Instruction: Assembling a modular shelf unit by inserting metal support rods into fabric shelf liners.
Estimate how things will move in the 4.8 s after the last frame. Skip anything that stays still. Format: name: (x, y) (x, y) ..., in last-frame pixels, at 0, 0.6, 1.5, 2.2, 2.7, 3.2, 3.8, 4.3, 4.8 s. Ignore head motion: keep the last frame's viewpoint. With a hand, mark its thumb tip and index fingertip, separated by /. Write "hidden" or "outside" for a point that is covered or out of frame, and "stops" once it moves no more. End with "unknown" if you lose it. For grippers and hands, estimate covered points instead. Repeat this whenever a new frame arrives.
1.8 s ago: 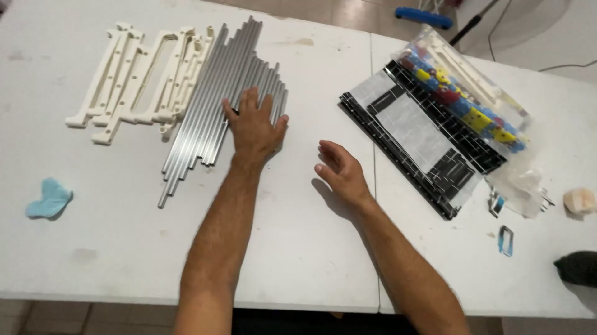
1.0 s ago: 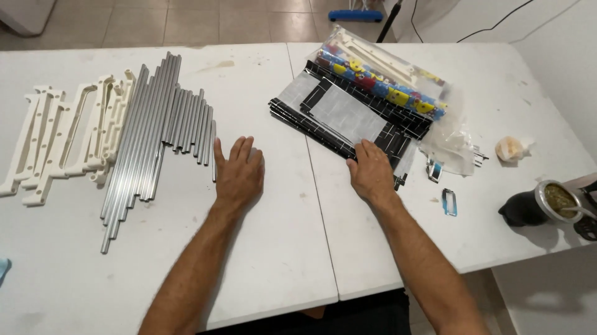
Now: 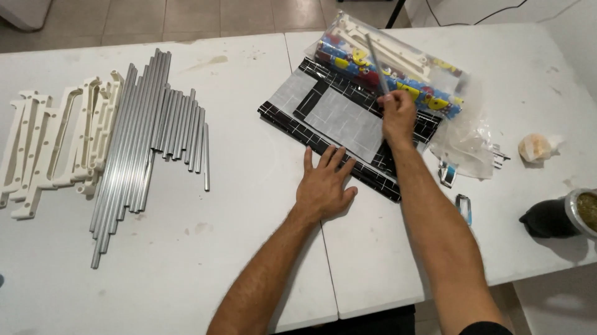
small grey fabric liner with black ends: (343, 123) (343, 123) (331, 162) (266, 254) (280, 264) (280, 265) (290, 260) stops
short metal rod: (377, 65) (383, 118) (402, 120) (332, 182) (336, 189) (336, 190) (341, 183) (325, 189) (313, 195)
left hand: (356, 189)/(355, 162) (366, 171)/(353, 152) (315, 159)/(308, 129) (241, 199)/(251, 193) (254, 202)/(266, 200) (257, 202)/(266, 201) (258, 203)/(268, 202) (270, 207)/(268, 201) (276, 213)/(272, 208)
right hand: (388, 96)/(385, 96) (401, 142)/(399, 136) (413, 138)/(414, 133) (362, 163)/(353, 168) (368, 165)/(358, 168) (370, 164)/(359, 169) (375, 164)/(366, 165) (346, 181)/(343, 177) (336, 182)/(331, 184)

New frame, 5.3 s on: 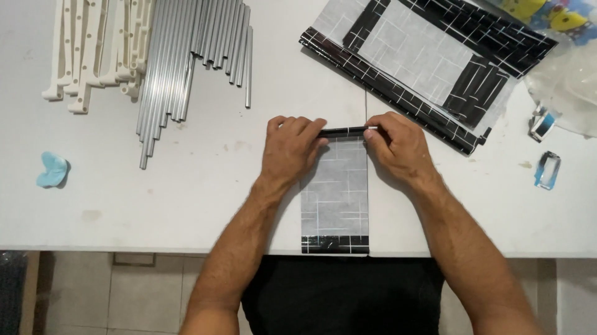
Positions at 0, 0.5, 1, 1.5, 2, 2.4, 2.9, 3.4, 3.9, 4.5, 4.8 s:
small grey fabric liner with black ends: (335, 191) (331, 185) (332, 186) (332, 186) (329, 178) (327, 177) (324, 177) (324, 176) (325, 178) (324, 176) (320, 170)
short metal rod: (338, 132) (331, 124) stops
short metal rod: (249, 67) (249, 67) (262, 64) (365, 154) (422, 129) (426, 235) (404, 256) (389, 255) (390, 257) (384, 247) (364, 236)
left hand: (326, 139)/(325, 125) (310, 132)/(307, 121) (252, 96)/(247, 104) (344, 158)/(333, 161) (364, 254)/(360, 235) (358, 251)/(355, 233) (358, 248)/(355, 230) (357, 249)/(354, 231) (357, 249)/(355, 232) (358, 248)/(357, 234) (351, 234)/(348, 224)
right hand: (364, 129)/(364, 126) (392, 116)/(405, 105) (392, 123)/(407, 107) (406, 138)/(403, 115) (492, 126)/(471, 129) (460, 237)/(458, 232) (427, 267)/(417, 258) (411, 271)/(401, 261) (412, 272)/(402, 261) (396, 244)/(386, 241) (380, 233)/(367, 230)

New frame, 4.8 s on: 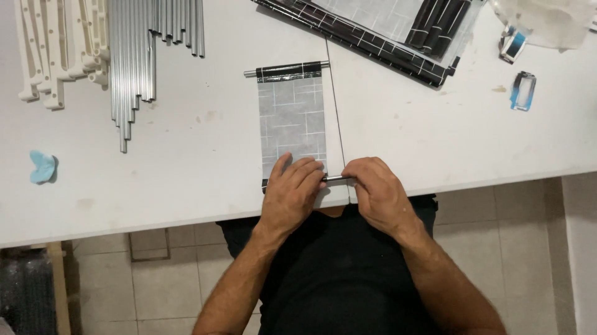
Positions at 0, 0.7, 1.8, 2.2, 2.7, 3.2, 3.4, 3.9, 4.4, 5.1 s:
small grey fabric liner with black ends: (293, 127) (296, 127) (295, 125) (297, 143) stops
small grey fabric liner with black ends: outside outside outside (297, 138) (234, 129) (234, 129) (234, 129) (234, 129) (237, 135) (272, 173)
short metal rod: (336, 178) (333, 174) (317, 182) (308, 189) stops
short metal rod: hidden hidden hidden hidden hidden (206, 15) (206, 2) (389, 115) (412, 139) (319, 129)
short metal rod: hidden hidden hidden hidden hidden (201, 19) (200, 2) (382, 112) (398, 147) (309, 135)
left hand: (327, 182)/(323, 173) (322, 175)/(320, 178) (335, 193)/(322, 173) (315, 198)/(304, 181) (205, 48)/(196, 51) (213, 58)/(210, 65) (197, 50)/(198, 54) (276, 117)/(278, 112) (216, 80)/(216, 75) (240, 141)/(271, 120)
right hand: (354, 175)/(341, 174) (355, 170)/(350, 162) outside (355, 148)/(356, 146) (353, 144)/(355, 126) (352, 137)/(360, 126) (356, 132)/(362, 121) (370, 128)/(358, 111) (401, 156)/(403, 150) (315, 134)/(315, 139)

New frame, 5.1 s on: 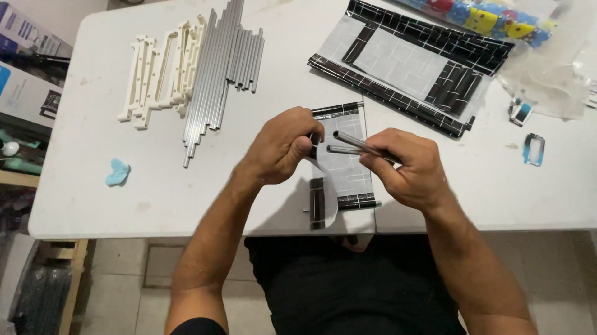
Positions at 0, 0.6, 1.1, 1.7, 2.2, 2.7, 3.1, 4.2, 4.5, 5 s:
small grey fabric liner with black ends: (319, 181) (322, 192) (313, 182) (323, 165) (346, 170) (336, 148) (332, 131) (328, 138) stops
short metal rod: (364, 145) (363, 145) (372, 147) (388, 138) (335, 141) (313, 103) (336, 94) stops
short metal rod: (354, 151) (360, 148) (390, 127) (444, 95) (419, 99) (380, 162) (380, 169) (374, 190) stops
left hand: (308, 145)/(324, 140) (333, 146)/(336, 143) (345, 145)/(333, 143) (348, 131)/(335, 142) (374, 138)/(371, 132) (338, 100)/(338, 94) (356, 191)/(363, 157) (330, 174)/(339, 174) (336, 176)/(342, 176) (335, 174)/(344, 174)
right hand: (359, 151)/(359, 154) (371, 144)/(372, 148) (399, 136)/(397, 134) (433, 105)/(428, 116) (402, 112)/(385, 112) (371, 184)/(373, 165) (368, 188)/(371, 170) (387, 195)/(379, 188) stops

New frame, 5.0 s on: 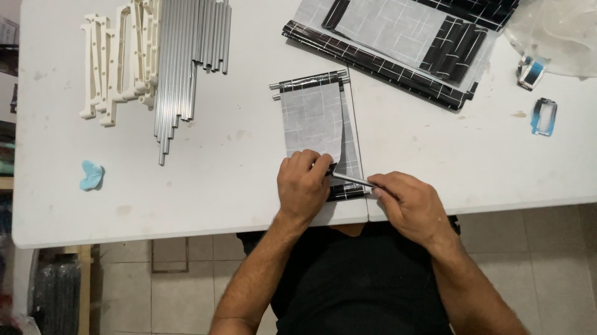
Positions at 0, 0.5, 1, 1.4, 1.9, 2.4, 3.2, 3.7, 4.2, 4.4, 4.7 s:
small grey fabric liner with black ends: (312, 122) (312, 122) (314, 124) (311, 127) (321, 132) (321, 139) (308, 124) (308, 131) (324, 85) stops
small grey fabric liner with black ends: (387, 28) (387, 28) (387, 28) (387, 28) (387, 28) (387, 28) (387, 24) (348, 57) (308, 139) stops
short metal rod: (359, 181) (363, 179) (364, 179) (361, 173) (370, 173) (324, 200) (309, 178) (311, 186) (318, 197) stops
left hand: (319, 164)/(329, 164) (319, 161)/(329, 165) (321, 163)/(331, 166) (334, 171)/(337, 173) (356, 172)/(356, 173) (349, 205)/(352, 189) (330, 172)/(338, 176) (350, 192)/(343, 194) (232, 61)/(228, 56) (228, 49)/(228, 48) (227, 51)/(225, 51)
right hand: (374, 187)/(368, 179) (377, 185)/(371, 176) (380, 182)/(375, 178) (388, 170)/(381, 173) (365, 171)/(376, 151) (408, 174)/(396, 139) (431, 70)/(428, 54) (361, 122)/(360, 122) (356, 182)/(365, 169) (353, 181)/(362, 172) (351, 185)/(359, 176)

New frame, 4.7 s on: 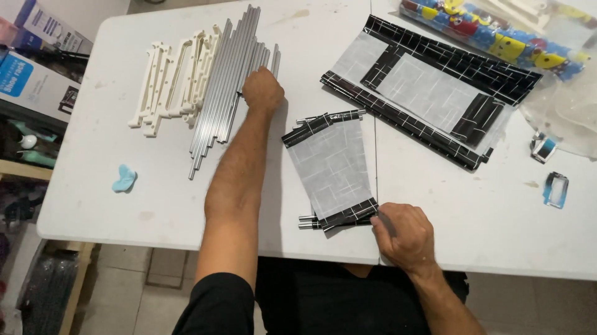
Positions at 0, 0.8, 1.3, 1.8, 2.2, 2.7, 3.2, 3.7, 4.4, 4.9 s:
small grey fabric liner with black ends: (330, 171) (330, 171) (330, 171) (312, 171) (331, 218) (336, 221) (341, 217) (343, 225) (336, 184) (333, 177)
short metal rod: (275, 63) (293, 74) (472, 197) (432, 190) (390, 184) (383, 187) (388, 183) (388, 187) (339, 130) (336, 130)
short metal rod: (271, 62) (290, 76) (455, 189) (456, 194) (418, 197) (415, 203) (412, 200) (424, 175) (447, 178) (407, 231)
left hand: (269, 84)/(267, 84) (297, 107)/(298, 112) (326, 148)/(326, 145) (314, 124)/(319, 126) (342, 164)/(353, 164) (350, 174)/(357, 170) (365, 179)/(359, 174) (378, 184)/(367, 181) (356, 132)/(355, 127) (351, 242)/(353, 223)
right hand: (369, 220)/(377, 213) (381, 212)/(386, 205) (457, 191)/(434, 188) (432, 198)/(432, 187) (400, 189)/(397, 182) (400, 194)/(396, 187) (424, 194)/(411, 183) (407, 170)/(399, 167) (420, 177)/(423, 173) (418, 239)/(416, 232)

